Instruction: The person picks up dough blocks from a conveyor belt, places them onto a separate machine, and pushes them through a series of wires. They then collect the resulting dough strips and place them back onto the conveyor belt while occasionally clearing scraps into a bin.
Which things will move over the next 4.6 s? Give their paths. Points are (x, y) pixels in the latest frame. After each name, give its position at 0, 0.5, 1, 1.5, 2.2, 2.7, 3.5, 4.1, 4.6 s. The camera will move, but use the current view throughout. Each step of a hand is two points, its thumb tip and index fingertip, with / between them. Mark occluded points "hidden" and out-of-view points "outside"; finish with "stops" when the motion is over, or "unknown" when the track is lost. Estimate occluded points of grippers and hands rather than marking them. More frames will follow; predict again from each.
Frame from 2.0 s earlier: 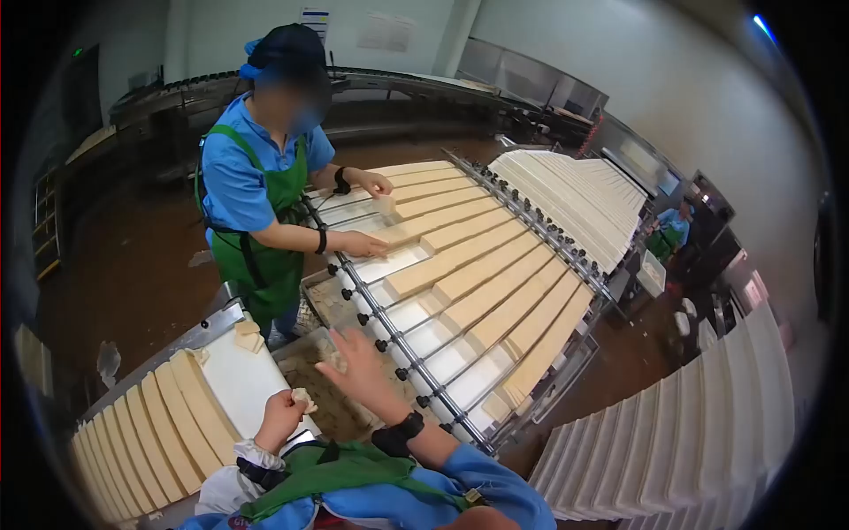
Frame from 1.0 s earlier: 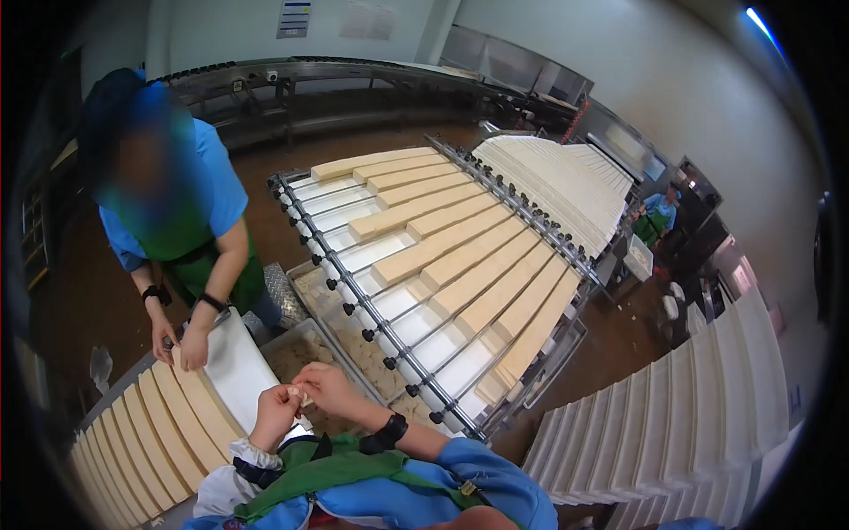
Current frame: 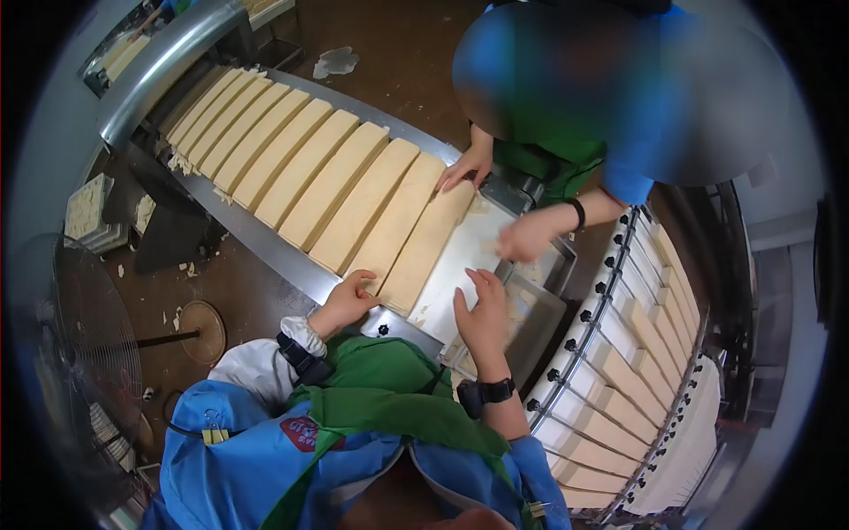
long beige dough block: (395, 219) (395, 221) (398, 226) (409, 233) (487, 308) (547, 466) (548, 475) (575, 482) hidden
left hand: (378, 303)/(374, 277) (365, 300)/(357, 260) (356, 291)/(361, 256) (379, 290)/(381, 262) (421, 302)/(435, 269) (517, 473)/(530, 448) (527, 480)/(533, 463) (523, 470)/(537, 452) (549, 403)/(566, 382)
right hand: (460, 293)/(469, 272) (398, 221)/(409, 193) (409, 179)/(429, 163) (430, 184)/(454, 174) (518, 334)/(532, 313) (547, 480)/(571, 462) (575, 467)/(575, 478) (536, 471)/(550, 459) (511, 468)/(530, 451)

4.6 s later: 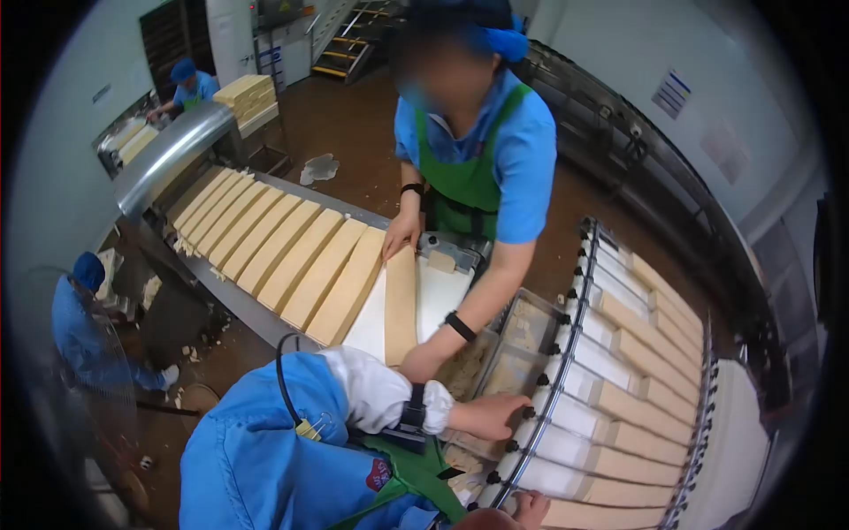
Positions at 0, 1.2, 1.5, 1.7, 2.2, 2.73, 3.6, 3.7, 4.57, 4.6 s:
long beige dough block: (348, 284) (348, 284) (369, 307) (373, 308) (382, 316) (415, 348) (561, 442) (565, 442) (598, 450) (598, 450)
left hand: (510, 427)/(527, 404) (335, 355)/(334, 325) (325, 351)/(328, 319) (321, 344)/(329, 318) (346, 338)/(353, 319) (372, 347)/(381, 317) (544, 439)/(556, 408) (546, 436)/(554, 406) (502, 382)/(509, 353) (495, 378)/(501, 349)
right hand: (499, 512)/(517, 492) (437, 372)/(442, 353) (363, 251)/(375, 233) (366, 253)/(378, 236) (391, 259)/(415, 247) (457, 358)/(469, 333) (582, 459)/(598, 451) (570, 453)/(582, 450) (587, 390)/(622, 380) (589, 385)/(622, 376)

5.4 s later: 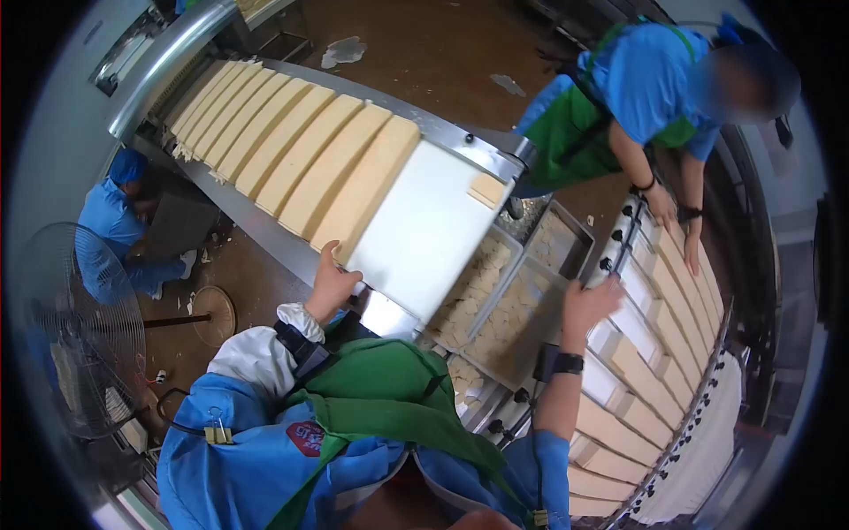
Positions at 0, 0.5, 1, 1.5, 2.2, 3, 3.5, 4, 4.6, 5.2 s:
long beige dough block: (366, 187) (359, 185) (365, 182) (422, 246) (606, 381) (642, 416) (637, 427) (637, 427) (637, 427) hidden
small dough offcut: hidden hidden hidden hidden hidden (593, 363) (661, 328) hidden hidden hidden
left hand: (357, 276)/(336, 242) (335, 262)/(327, 228) (337, 252)/(342, 227) (363, 258)/(370, 224) (583, 373)/(601, 338) (585, 378)/(598, 352) (634, 329)/(652, 296) (432, 308)/(439, 288) (423, 319)/(437, 289) (396, 303)/(403, 280)
right hand: (580, 283)/(617, 274) (376, 146)/(397, 123) (397, 146)/(422, 133) (459, 278)/(479, 243) (627, 373)/(617, 387) (583, 375)/(603, 366) (563, 375)/(597, 373) (522, 395)/(554, 400) (513, 397)/(551, 399) (520, 394)/(562, 395)

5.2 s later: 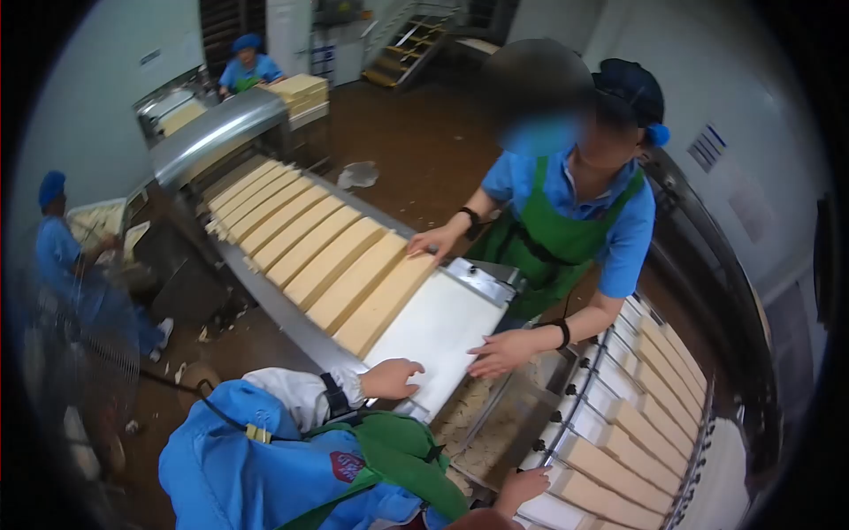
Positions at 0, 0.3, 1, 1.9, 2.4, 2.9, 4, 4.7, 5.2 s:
long beige dough block: (356, 281) (356, 281) (356, 281) (360, 282) (381, 301) (428, 343) (570, 513) (590, 519) hidden
left hand: (415, 389)/(420, 373) (395, 366)/(399, 348) (337, 350)/(334, 337) (338, 334)/(335, 311) (353, 336)/(356, 309) (378, 345)/(387, 321) (533, 499)/(545, 484) (543, 488)/(556, 474) (400, 363)/(394, 343)
right hand: (516, 473)/(554, 468) (514, 467)/(556, 456) (361, 320)/(361, 294) (381, 255)/(402, 244) (420, 276)/(446, 267) (455, 362)/(469, 351) (602, 508)/(601, 525) (575, 508)/(592, 508) (526, 409)/(545, 400)

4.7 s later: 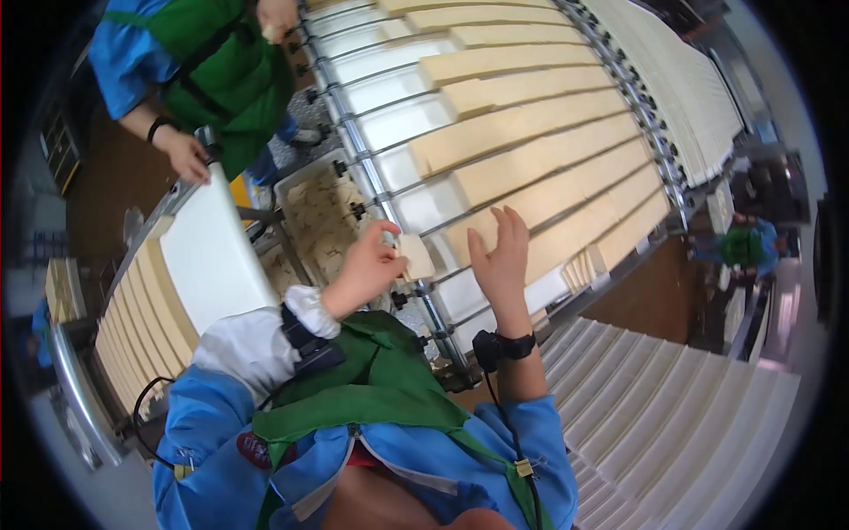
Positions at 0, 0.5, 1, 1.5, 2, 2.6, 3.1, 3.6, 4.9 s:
long beige dough block: (171, 297) (171, 297) (200, 301) (201, 295) (237, 285) (444, 323) (496, 330) (512, 313) (553, 291)
left hand: (401, 259)/(394, 229) (206, 331)/(194, 324) (200, 365)/(188, 355) (188, 353)/(185, 339) (202, 339)/(184, 313) (359, 384)/(368, 325) (462, 390)/(460, 349) (487, 376)/(480, 334) (468, 342)/(479, 309)
right hand: (473, 232)/(496, 209) (262, 243)/(261, 213) (145, 285)/(137, 260) (144, 273)/(140, 252) (223, 285)/(205, 236) (498, 315)/(500, 274) (556, 274)/(570, 272) (563, 250)/(590, 256) (491, 338)/(525, 288)

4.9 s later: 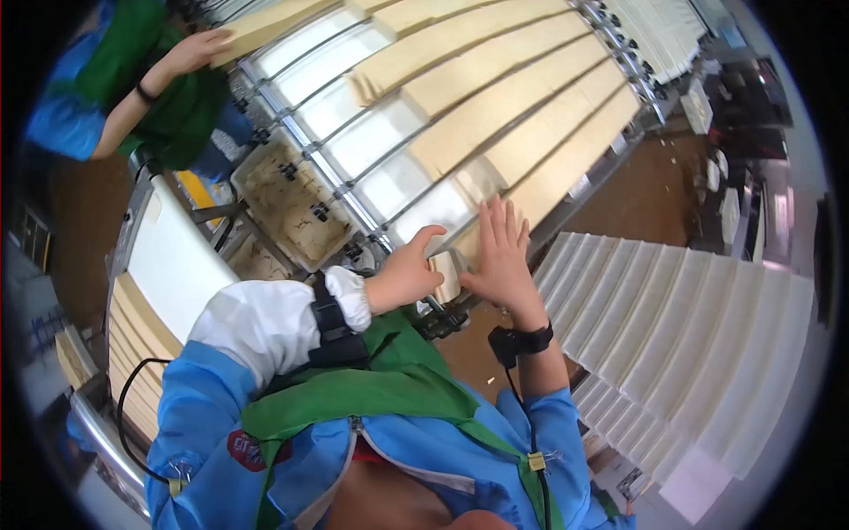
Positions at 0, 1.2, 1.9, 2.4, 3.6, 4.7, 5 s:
long beige dough block: hidden (168, 320) (179, 296) (208, 262) (320, 60) hidden hidden
left hand: (437, 276)/(442, 236) (192, 373)/(180, 368) (185, 363)/(165, 344) (185, 321)/(164, 301) (239, 112)/(238, 100) (187, 261)/(177, 248) (182, 290)/(172, 275)
right hand: (463, 266)/(489, 201) (127, 314)/(114, 292) (147, 275)/(149, 228) (203, 229)/(183, 211) (253, 100)/(276, 69) (271, 162)/(266, 126) (277, 151)/(271, 117)

